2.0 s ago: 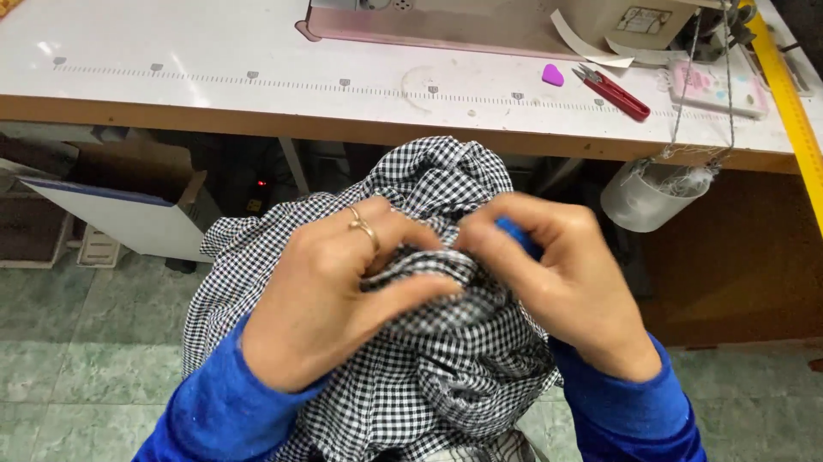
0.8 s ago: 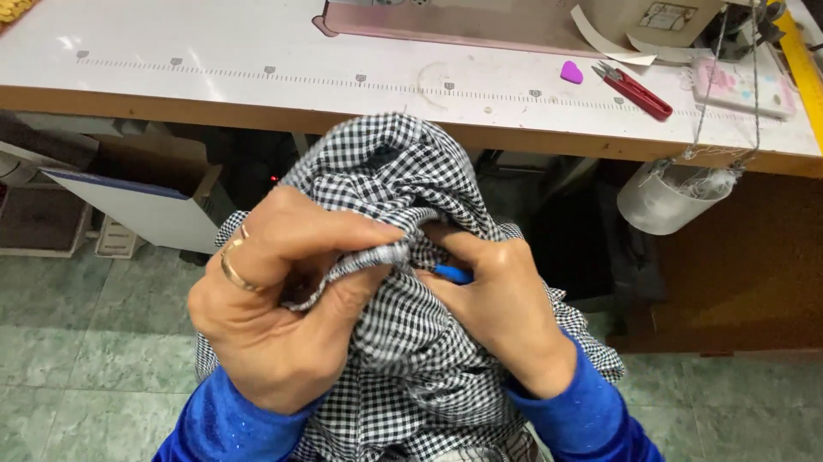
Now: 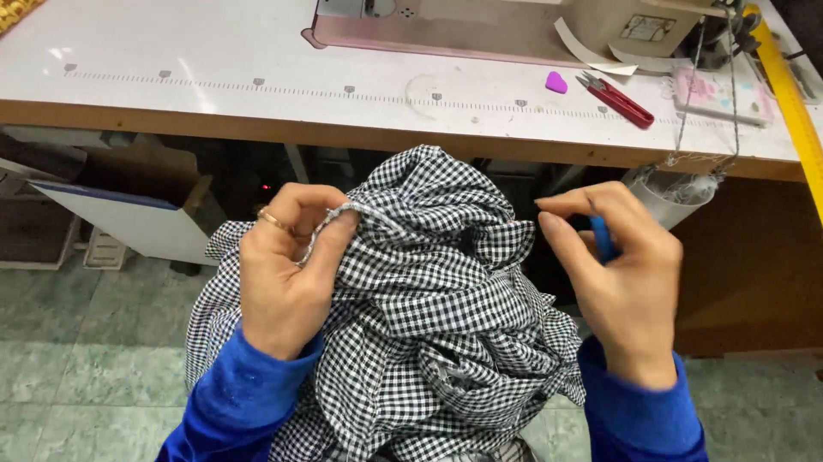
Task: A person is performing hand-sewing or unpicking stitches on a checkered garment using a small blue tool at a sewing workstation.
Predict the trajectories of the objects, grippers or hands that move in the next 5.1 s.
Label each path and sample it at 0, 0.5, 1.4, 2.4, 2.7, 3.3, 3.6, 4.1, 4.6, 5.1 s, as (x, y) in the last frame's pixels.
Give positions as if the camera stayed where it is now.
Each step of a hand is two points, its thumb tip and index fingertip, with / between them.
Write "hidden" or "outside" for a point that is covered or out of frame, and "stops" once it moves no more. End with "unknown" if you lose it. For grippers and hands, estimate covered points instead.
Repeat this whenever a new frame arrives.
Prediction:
black-and-white checkered garment: (405, 308) (395, 307) (406, 307) (419, 304) (419, 307) (425, 300) (418, 301) (420, 296) (423, 300) (432, 307)
blue seam ripper: (602, 239) (437, 276) (610, 274) (635, 276) (580, 285) (627, 277) (666, 248) (621, 293) (693, 243) (647, 295)
left hand: (351, 214)/(349, 208) (397, 268)/(391, 247) (358, 254)/(368, 238) (382, 243)/(386, 235) (386, 244)/(388, 230) (382, 241)/(384, 225) (413, 239)/(416, 237) (414, 237)/(414, 236) (461, 252)/(458, 270) (504, 264)/(491, 282)
right hand: (548, 214)/(543, 213) (405, 272)/(430, 278) (547, 267)/(539, 258) (570, 250)/(565, 236) (533, 273)/(527, 245) (585, 259)/(571, 239) (610, 226)/(617, 223) (600, 239)/(574, 223) (635, 232)/(620, 250) (587, 270)/(571, 264)

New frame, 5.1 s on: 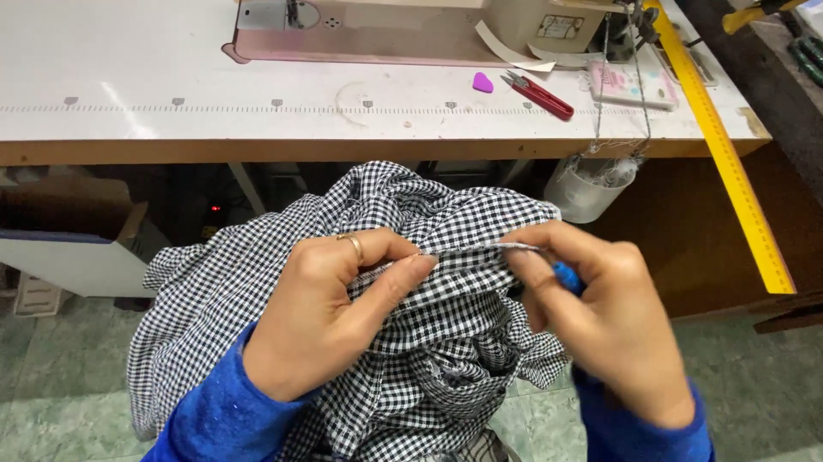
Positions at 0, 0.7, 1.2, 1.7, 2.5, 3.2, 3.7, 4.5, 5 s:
black-and-white checkered garment: (366, 314) (368, 310) (358, 309) (357, 311) (327, 320) (340, 314) (337, 318) (329, 317) (339, 310)
blue seam ripper: (567, 277) (587, 244) (584, 237) (585, 236) (443, 305) (496, 267) (495, 263) (488, 294) (501, 279)
left hand: (429, 264)/(421, 282) (365, 280)/(354, 307) (345, 258)/(319, 306) (347, 277)/(352, 296) (346, 272)/(337, 309) (330, 266)/(344, 289) (327, 263)/(345, 284) (321, 255)/(334, 275) (314, 251)/(340, 263)
right hand: (513, 259)/(499, 255) (533, 220)/(537, 259) (538, 215)/(537, 239) (540, 215)/(534, 234) (393, 299)/(396, 272) (455, 254)/(462, 258) (454, 250)/(462, 254) (443, 272)/(449, 272) (460, 261)/(472, 259)

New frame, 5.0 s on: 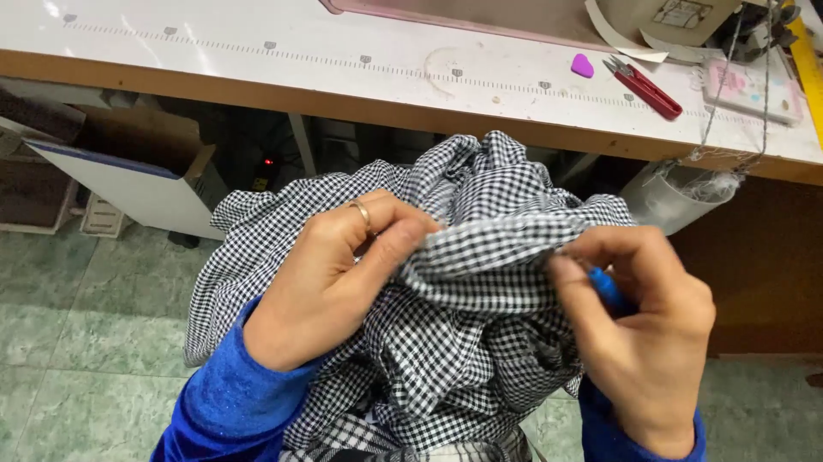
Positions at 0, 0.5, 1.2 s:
blue seam ripper: (604, 287) (625, 272) (620, 282)
left hand: (417, 224)/(435, 240) (435, 250)/(426, 248) (450, 266)/(450, 259)
right hand: (557, 259)/(573, 259) (583, 244)/(606, 248) (572, 258)/(590, 255)

